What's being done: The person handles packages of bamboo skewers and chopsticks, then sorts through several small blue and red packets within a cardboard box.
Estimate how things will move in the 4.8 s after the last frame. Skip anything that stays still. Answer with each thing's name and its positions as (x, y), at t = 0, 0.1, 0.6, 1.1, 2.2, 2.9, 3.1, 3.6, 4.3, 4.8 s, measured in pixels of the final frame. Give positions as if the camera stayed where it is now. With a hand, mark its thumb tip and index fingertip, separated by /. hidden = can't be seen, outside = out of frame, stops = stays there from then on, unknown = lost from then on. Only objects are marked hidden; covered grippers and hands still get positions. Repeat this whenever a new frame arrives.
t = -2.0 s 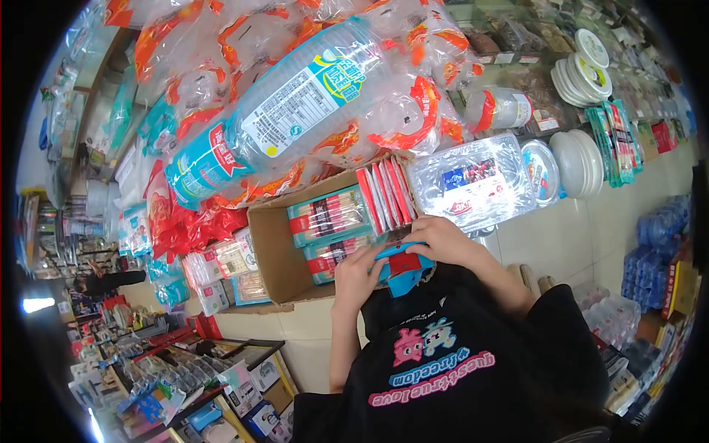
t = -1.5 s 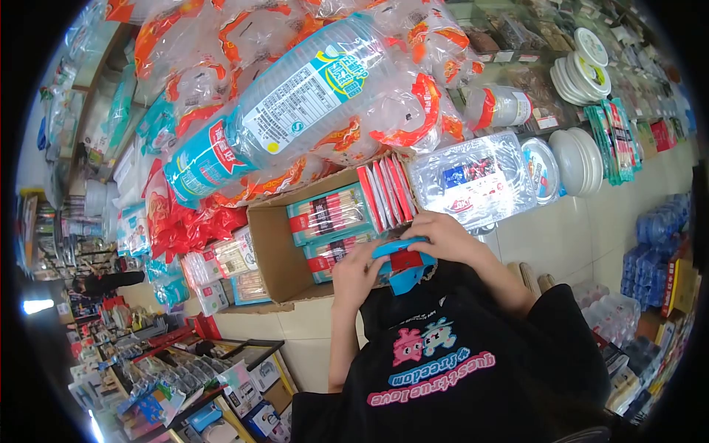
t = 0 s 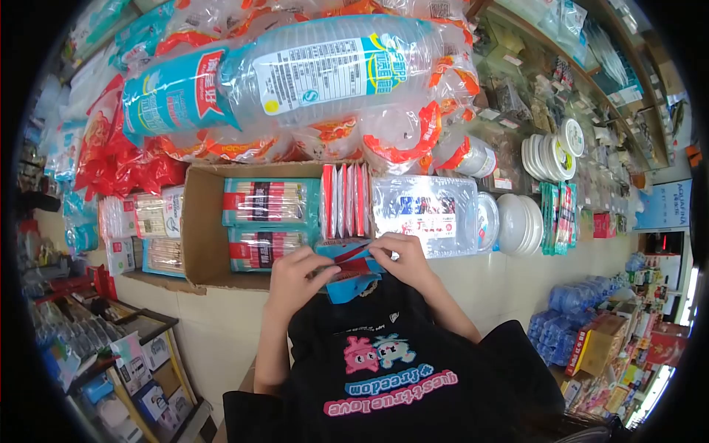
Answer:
left hand: (333, 273)/(327, 266) (334, 270)/(327, 263) (324, 254)/(323, 254) (322, 254)/(326, 246) (319, 261)/(315, 255) (331, 266)/(330, 248) (332, 262)/(330, 248) (335, 250)/(332, 245) (322, 269)/(324, 262) (323, 256)/(317, 245)
right hand: (373, 251)/(370, 248) (374, 253)/(372, 249) (373, 249)/(370, 245) (374, 245)/(370, 242) (368, 251)/(368, 244) (368, 250)/(367, 245) (366, 252)/(366, 245) (369, 248)/(369, 240) (388, 276)/(381, 259) (384, 260)/(379, 226)

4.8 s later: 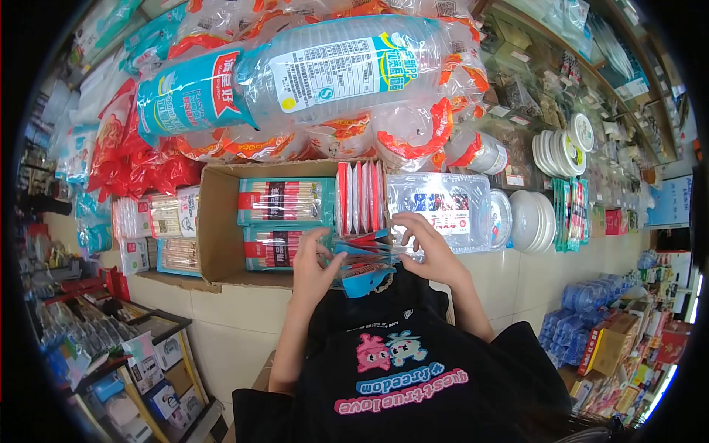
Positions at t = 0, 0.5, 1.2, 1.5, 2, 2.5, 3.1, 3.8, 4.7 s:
left hand: (339, 252)/(333, 241) (344, 251)/(340, 242) (352, 254)/(346, 247) (346, 248)/(340, 244) (347, 249)/(349, 240) (354, 266)/(350, 245) (355, 248)/(345, 236) (344, 254)/(340, 236) (327, 272)/(325, 263)
right hand: (399, 255)/(394, 221) (384, 245)/(385, 235) (379, 252)/(381, 245) (376, 245)/(380, 231) (381, 248)/(378, 239) (380, 266)/(377, 246) (381, 248)/(382, 235) (405, 270)/(397, 257) (405, 267)/(403, 259)

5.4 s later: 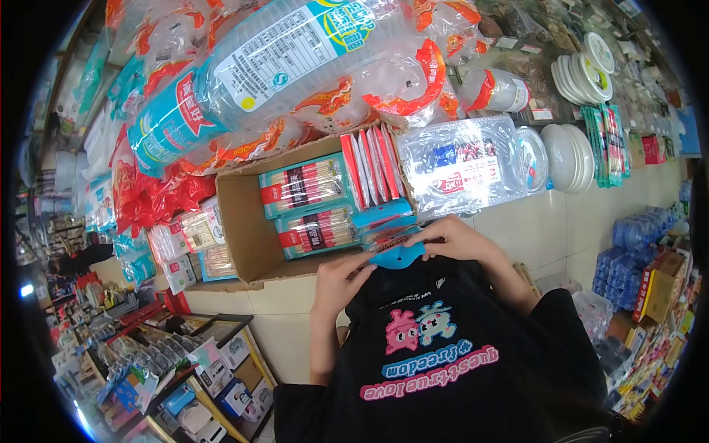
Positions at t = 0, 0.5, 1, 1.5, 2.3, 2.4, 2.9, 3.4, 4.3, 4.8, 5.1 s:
small packet with blue header: (397, 256) (398, 254) (389, 243) (389, 245) (397, 246) stops
left hand: (370, 266)/(369, 256) (377, 263)/(381, 264) (372, 245)/(373, 251) (375, 244)/(373, 251) (388, 259)/(380, 247) (386, 261)/(379, 248) (384, 258)/(381, 244) (390, 257)/(385, 246) stops
right hand: (425, 249)/(407, 245) (417, 250)/(404, 245) (411, 238)/(413, 251) (404, 236)/(408, 250) (416, 254)/(414, 238) stops

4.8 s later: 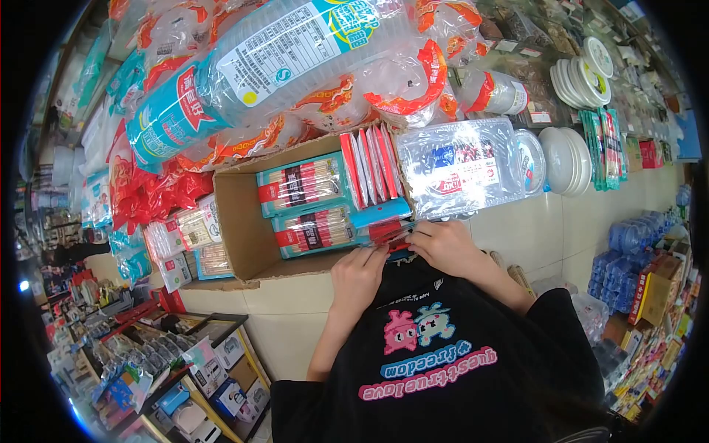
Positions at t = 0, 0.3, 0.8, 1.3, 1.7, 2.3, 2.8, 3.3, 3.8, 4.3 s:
left hand: (385, 257)/(385, 247) (384, 258)/(384, 249) (385, 261)/(379, 246) (384, 257)/(381, 250) (387, 259)/(381, 251) (389, 260)/(383, 254) (388, 260)/(383, 253) (384, 261)/(380, 259) (357, 266)/(351, 258) (363, 248)/(354, 242)
right hand: (411, 250)/(413, 242) (412, 249)/(415, 245) (410, 250)/(408, 239) (411, 249)/(409, 239) (410, 251)/(410, 242) (409, 252)/(409, 243) (410, 253)/(410, 244) (408, 254)/(408, 248) (428, 251)/(423, 237) (417, 238)/(425, 218)

